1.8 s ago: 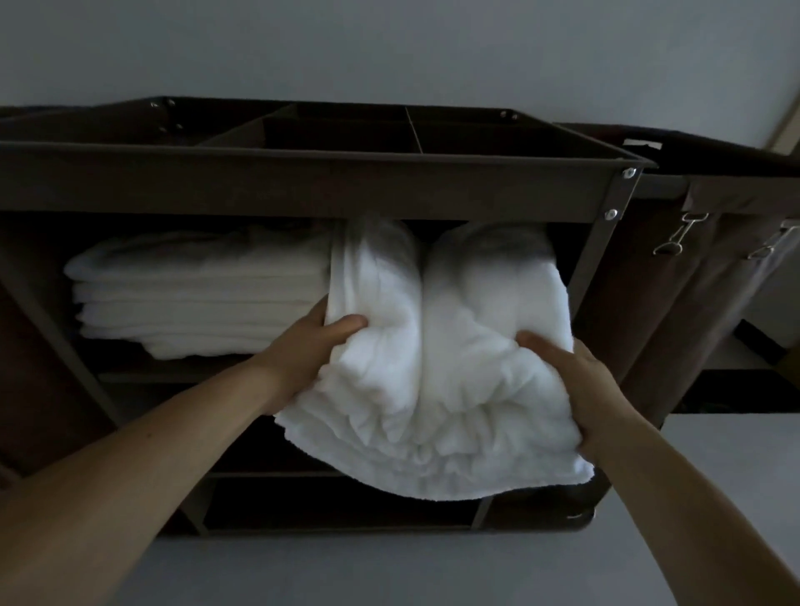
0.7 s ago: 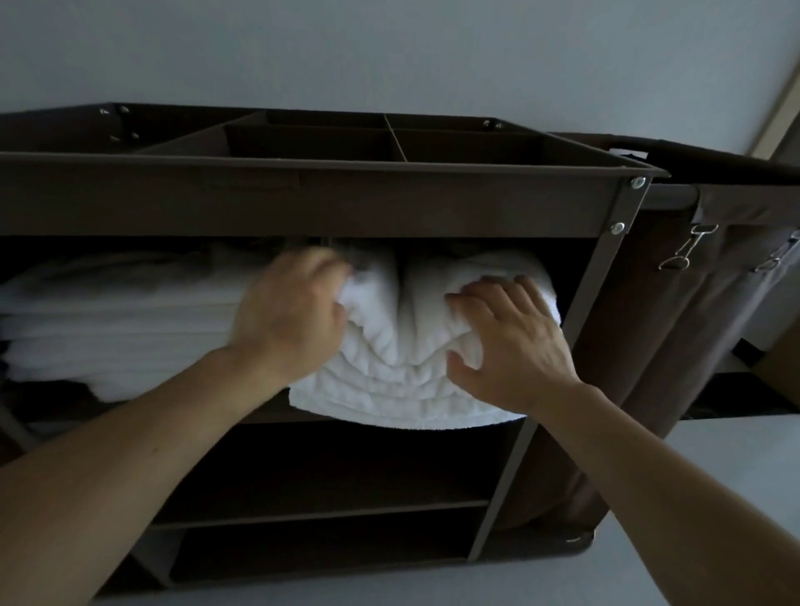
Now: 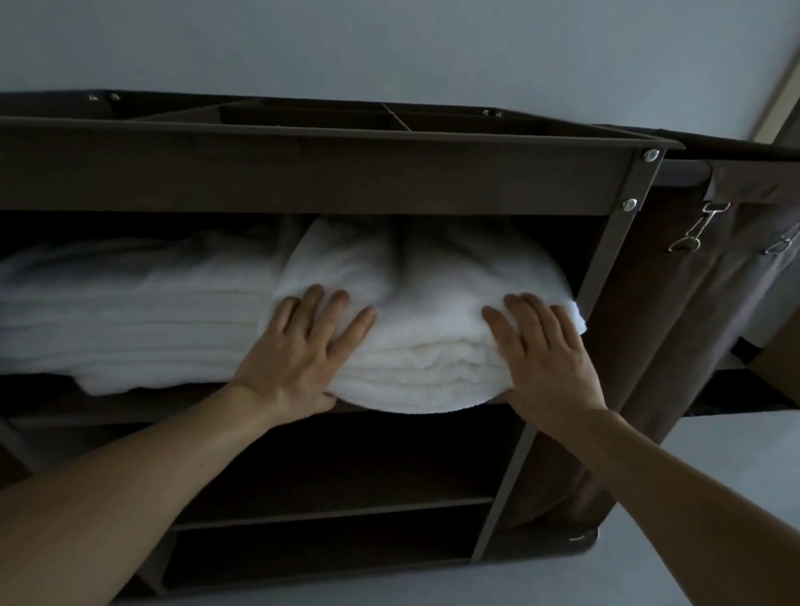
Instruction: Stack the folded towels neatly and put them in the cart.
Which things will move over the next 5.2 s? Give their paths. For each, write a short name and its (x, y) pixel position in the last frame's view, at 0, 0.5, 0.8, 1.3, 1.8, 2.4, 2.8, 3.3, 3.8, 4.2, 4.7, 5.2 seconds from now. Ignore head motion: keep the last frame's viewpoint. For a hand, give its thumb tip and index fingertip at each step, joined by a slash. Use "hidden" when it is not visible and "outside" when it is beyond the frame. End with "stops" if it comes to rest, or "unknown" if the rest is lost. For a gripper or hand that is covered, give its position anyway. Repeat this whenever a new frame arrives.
stack of folded white towels: (428, 322) (425, 310) (424, 310) (419, 315) (419, 313) (422, 306) (414, 302) (418, 307) (422, 319) (413, 314) (395, 297) (395, 297)
left hand: (323, 415)/(357, 311) (358, 380)/(371, 304) (347, 366)/(347, 284) (270, 368)/(286, 267) (271, 362)/(289, 271) (249, 351)/(246, 274) (301, 369)/(279, 281) (369, 329)/(325, 286) (346, 287)/(332, 254) (350, 277)/(333, 250) (300, 294)/(298, 260) outside
right hand: (500, 388)/(497, 308) (511, 365)/(508, 302) (389, 389)/(385, 282) (371, 383)/(362, 294) (371, 380)/(363, 295) (382, 365)/(369, 280) (336, 356)/(354, 291) (408, 312)/(453, 272) (438, 289)/(458, 260) (462, 275)/(483, 253) (334, 296)/(357, 257) outside

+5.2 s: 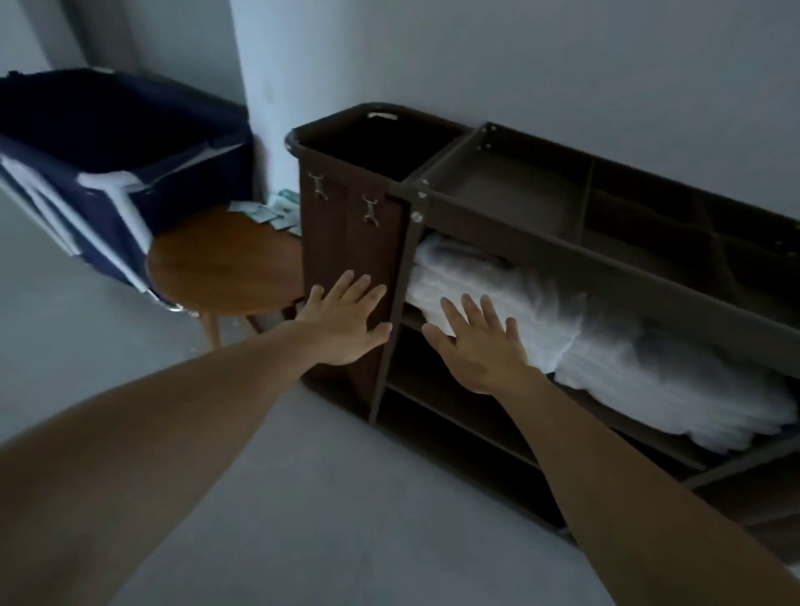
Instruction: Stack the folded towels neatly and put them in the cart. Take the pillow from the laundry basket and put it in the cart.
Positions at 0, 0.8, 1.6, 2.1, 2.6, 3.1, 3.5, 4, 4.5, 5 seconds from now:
white pillow with dark piping: hidden (128, 180) (128, 180) (128, 180) (126, 183) (154, 223) (157, 222) (155, 225) (161, 239) (163, 251)
left hand: (389, 323)/(381, 281) (168, 201)/(152, 184) outside (28, 84)/(22, 72) (116, 140)/(116, 142) (139, 181)/(137, 190) (141, 189)/(142, 193) (143, 195)/(138, 195) (156, 216)/(152, 212) (150, 209)/(151, 215)
right hand: (428, 328)/(444, 297) (190, 197)/(213, 184) (47, 111)/(72, 107) (60, 97)/(80, 107) (120, 151)/(145, 162) (152, 191)/(161, 197) (125, 191)/(128, 195) (156, 197)/(165, 199) (178, 207)/(177, 206) (185, 239)/(194, 250)

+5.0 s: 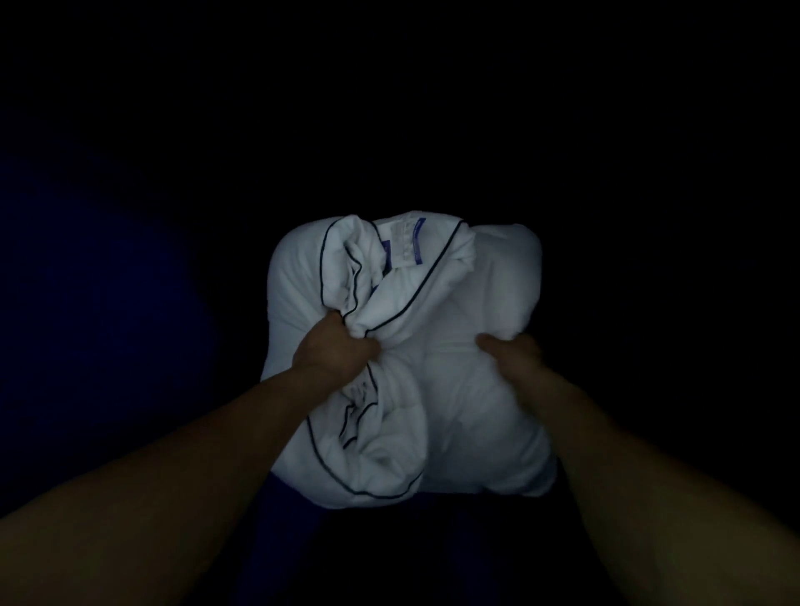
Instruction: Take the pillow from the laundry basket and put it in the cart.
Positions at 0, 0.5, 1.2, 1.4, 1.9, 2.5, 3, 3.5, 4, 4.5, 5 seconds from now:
white pillow with dark piping: (410, 362) (371, 417) hidden hidden hidden hidden outside hidden hidden outside outside
left hand: (381, 344)/(366, 336) (219, 565)/(160, 484) unknown
right hand: (474, 338)/(491, 339) (493, 347)/(509, 313) unknown

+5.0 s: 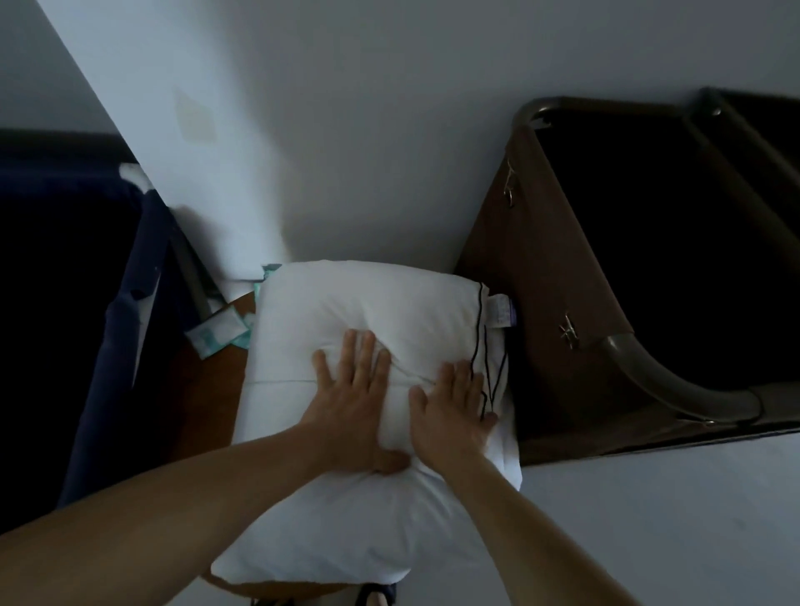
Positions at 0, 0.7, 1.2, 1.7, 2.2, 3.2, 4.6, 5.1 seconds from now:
white pillow with dark piping: (372, 419) (373, 407) (341, 399) (303, 433) (326, 427) (328, 436) outside outside
left hand: (415, 456)/(376, 344) (319, 339)/(273, 331) (266, 324)/(265, 336) (311, 399)/(285, 333) (357, 411)/(339, 354) (238, 391)/(220, 396) outside/(127, 601) outside
right hand: (418, 389)/(451, 364) (429, 374)/(502, 383) (405, 364)/(453, 363) (384, 382)/(442, 352) (374, 402)/(409, 358) (389, 395)/(452, 387) outside/(520, 596) unknown

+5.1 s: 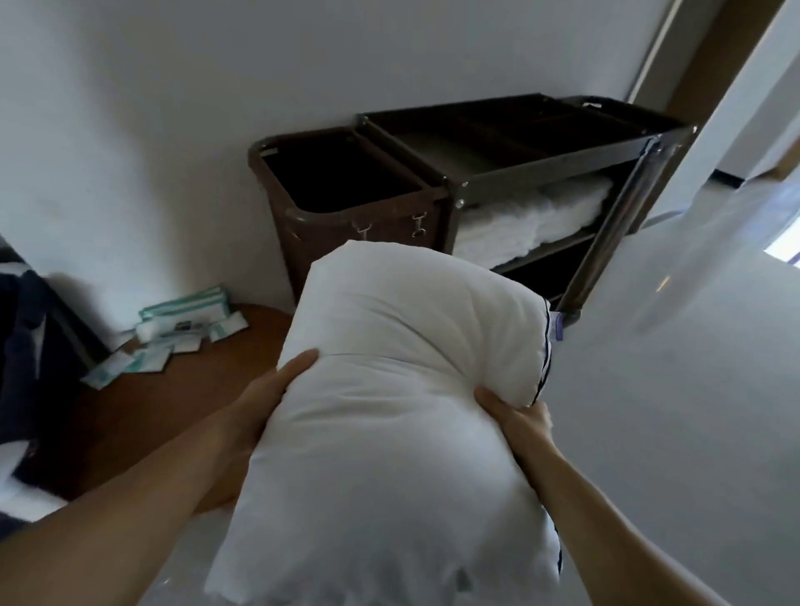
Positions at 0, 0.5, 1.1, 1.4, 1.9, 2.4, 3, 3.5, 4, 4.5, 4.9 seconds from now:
white pillow with dark piping: (400, 425) (606, 399) (562, 329) (537, 322) (512, 331) (526, 315) (489, 317) (502, 318) (500, 316) (476, 305) (474, 303)
left hand: (315, 357)/(319, 373) (527, 349)/(520, 367) (516, 339)/(499, 346) (509, 334)/(482, 333) (465, 312)/(436, 312) (536, 347)/(499, 318) (481, 331)/(462, 299) (524, 331)/(530, 298) (501, 355)/(509, 315) (465, 330)/(481, 292) (461, 328)/(474, 290)

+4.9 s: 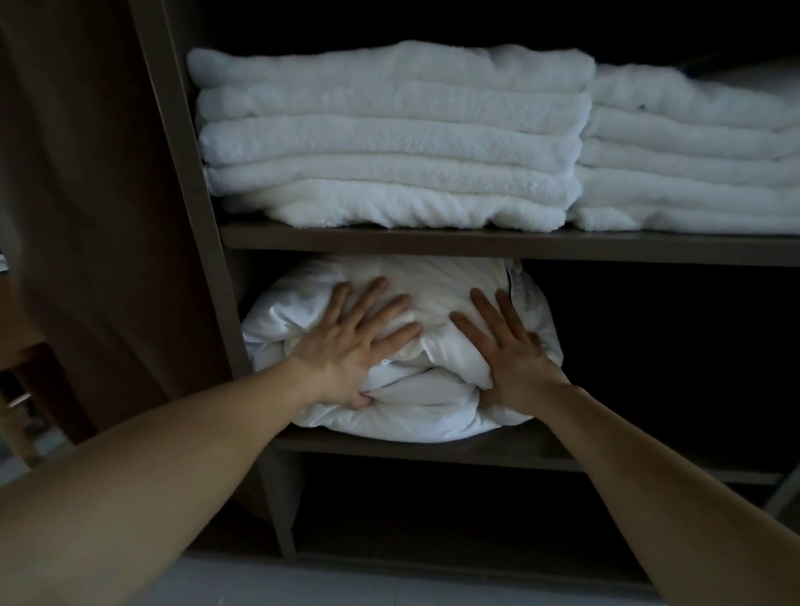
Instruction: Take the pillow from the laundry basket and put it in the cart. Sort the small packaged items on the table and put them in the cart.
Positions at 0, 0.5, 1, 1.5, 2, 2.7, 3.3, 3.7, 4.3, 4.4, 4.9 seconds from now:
white pillow with dark piping: (406, 350) (402, 302) (402, 302) hidden hidden hidden hidden hidden hidden hidden hidden
left hand: (365, 401)/(412, 314) (316, 459)/(350, 344) unknown
right hand: (469, 394)/(459, 306) (380, 429)/(393, 336) unknown

